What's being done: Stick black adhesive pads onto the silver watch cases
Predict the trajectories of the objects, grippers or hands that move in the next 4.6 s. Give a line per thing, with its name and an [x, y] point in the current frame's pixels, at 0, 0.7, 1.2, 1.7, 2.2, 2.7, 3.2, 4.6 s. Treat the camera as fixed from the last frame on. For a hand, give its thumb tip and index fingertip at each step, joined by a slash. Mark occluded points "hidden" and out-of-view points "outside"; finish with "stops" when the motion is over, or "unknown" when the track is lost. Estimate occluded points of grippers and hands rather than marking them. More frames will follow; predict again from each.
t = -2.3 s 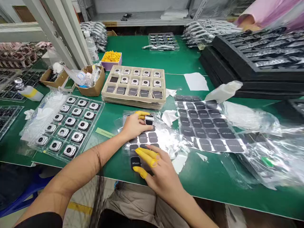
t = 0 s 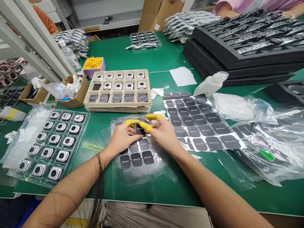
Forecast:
silver watch case: [140, 129] [112, 107] [96, 84] stops
silver watch case: [108, 85] [108, 85] [108, 85] [103, 86] [134, 130] [129, 131] [128, 121] [135, 127]
black adhesive pad: [140, 129] [112, 107] [105, 98] [100, 92] [95, 86] stops
left hand: [144, 138]/[140, 124] [119, 112]/[111, 97] [105, 91]/[103, 84] [104, 87]/[104, 87] [142, 130]/[138, 127] [137, 142]/[136, 133] [130, 120]/[130, 115] [140, 135]/[135, 122]
right hand: [142, 123]/[145, 118] [129, 143]/[126, 133] [130, 142]/[126, 132] [130, 142]/[127, 132] [135, 128]/[128, 121] [133, 137]/[130, 135] [146, 134]/[143, 122] [149, 152]/[147, 141]

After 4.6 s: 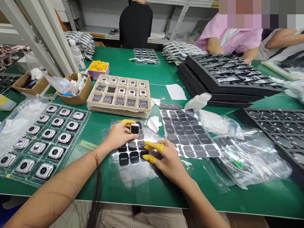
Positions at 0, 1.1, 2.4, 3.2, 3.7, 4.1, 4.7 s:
silver watch case: [135, 129] [137, 130] [138, 132] [138, 132] [138, 132] [136, 129] [124, 115]
black adhesive pad: [144, 155] [138, 129] [140, 130] [140, 130] [139, 131] [136, 129] [123, 115]
left hand: [139, 137]/[135, 125] [141, 139]/[138, 124] [140, 139]/[139, 135] [141, 139]/[139, 129] [140, 139]/[140, 127] [141, 137]/[138, 125] [131, 122]/[124, 111]
right hand: [146, 155]/[145, 144] [141, 125]/[142, 125] [141, 127]/[140, 127] [141, 127]/[140, 127] [141, 128]/[139, 126] [140, 139]/[134, 126] [133, 135]/[130, 126]

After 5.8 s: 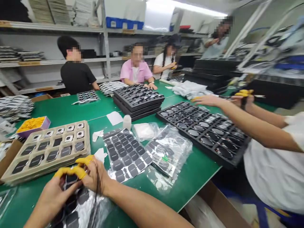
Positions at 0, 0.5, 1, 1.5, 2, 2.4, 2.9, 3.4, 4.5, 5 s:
silver watch case: [71, 179] [75, 179] [70, 175] [78, 176] [79, 178] [80, 175] [66, 173] [66, 177] [68, 175] [69, 175]
small white wiping cloth: [100, 156] [100, 156] [100, 156] [85, 166] [74, 176] [96, 163] [98, 160] stops
left hand: [79, 176]/[70, 171] [78, 183]/[74, 174] [78, 178]/[72, 168] [81, 185]/[79, 171] [83, 186]/[81, 171] [83, 183]/[80, 171] [70, 177]/[65, 171] [70, 180]/[67, 174] [73, 180]/[68, 173] [74, 181]/[69, 174]
right hand: [72, 173]/[72, 165] [69, 178]/[71, 172] [88, 174]/[91, 167] [86, 171]/[87, 171] [79, 178]/[77, 177] [87, 167]/[89, 165] [74, 220]/[67, 206] [71, 210]/[68, 204] [81, 186]/[79, 185] [88, 175]/[90, 168]

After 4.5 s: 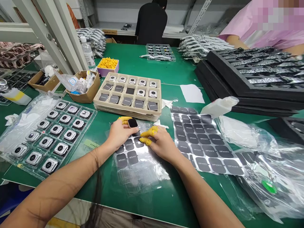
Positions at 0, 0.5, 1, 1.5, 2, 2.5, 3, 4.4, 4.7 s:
silver watch case: [133, 123] [133, 123] [132, 123] [132, 123] [146, 137] [147, 139] [147, 139] [126, 87] [127, 87]
black adhesive pad: [133, 158] [133, 158] [133, 158] [131, 150] [155, 137] [148, 139] [148, 139] hidden hidden
clear sheet of black pads: [131, 149] [131, 149] [131, 149] [128, 145] [126, 140] stops
left hand: [140, 130]/[134, 121] [140, 131]/[134, 122] [140, 130]/[134, 122] [140, 128]/[134, 122] [151, 147]/[148, 132] [151, 148]/[149, 134] [150, 148]/[149, 133] [133, 92]/[130, 84] [141, 94]/[141, 88]
right hand: [142, 139]/[141, 137] [160, 136]/[159, 130] [131, 162]/[126, 146] [136, 145]/[131, 146] [160, 134]/[158, 131] [150, 135]/[150, 133] [149, 134]/[150, 133] [134, 147]/[132, 136] [134, 146]/[132, 137]

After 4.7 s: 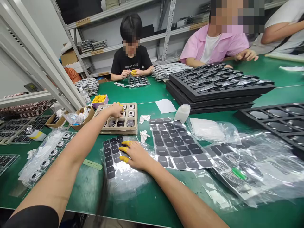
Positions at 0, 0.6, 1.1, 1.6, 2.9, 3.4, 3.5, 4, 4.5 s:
silver watch case: [122, 114] [123, 146] [123, 145] [124, 144] [116, 139] [117, 138] [119, 139] [123, 145] [122, 146]
black adhesive pad: [111, 172] [111, 172] [111, 172] [111, 172] [111, 170] [116, 159] [118, 157] [124, 144] [123, 145]
small white wiping cloth: [144, 136] [144, 136] [144, 136] [147, 134] [135, 139] [135, 139] [135, 139] hidden hidden
left hand: [123, 117]/[123, 112] [129, 154]/[126, 145] [128, 153]/[125, 142] [128, 152]/[126, 141] [120, 145]/[121, 138] [122, 145]/[122, 139] [122, 147]/[122, 139] [129, 152]/[126, 142] [128, 152]/[125, 140]
right hand: [120, 158]/[119, 150] [127, 143]/[124, 140] [129, 146]/[127, 144] [141, 133]/[141, 133] [111, 174]/[109, 163] [112, 160]/[112, 158] [112, 161]/[111, 158] [123, 143]/[126, 137] [122, 146]/[125, 141]

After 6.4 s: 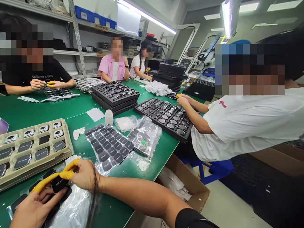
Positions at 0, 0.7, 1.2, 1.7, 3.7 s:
silver watch case: [59, 184] [61, 186] [67, 185] [66, 186] [62, 187]
left hand: [64, 185]/[62, 186] [70, 189]/[61, 189] [70, 192]/[68, 179] [72, 194]/[68, 182] [68, 190]/[62, 184]

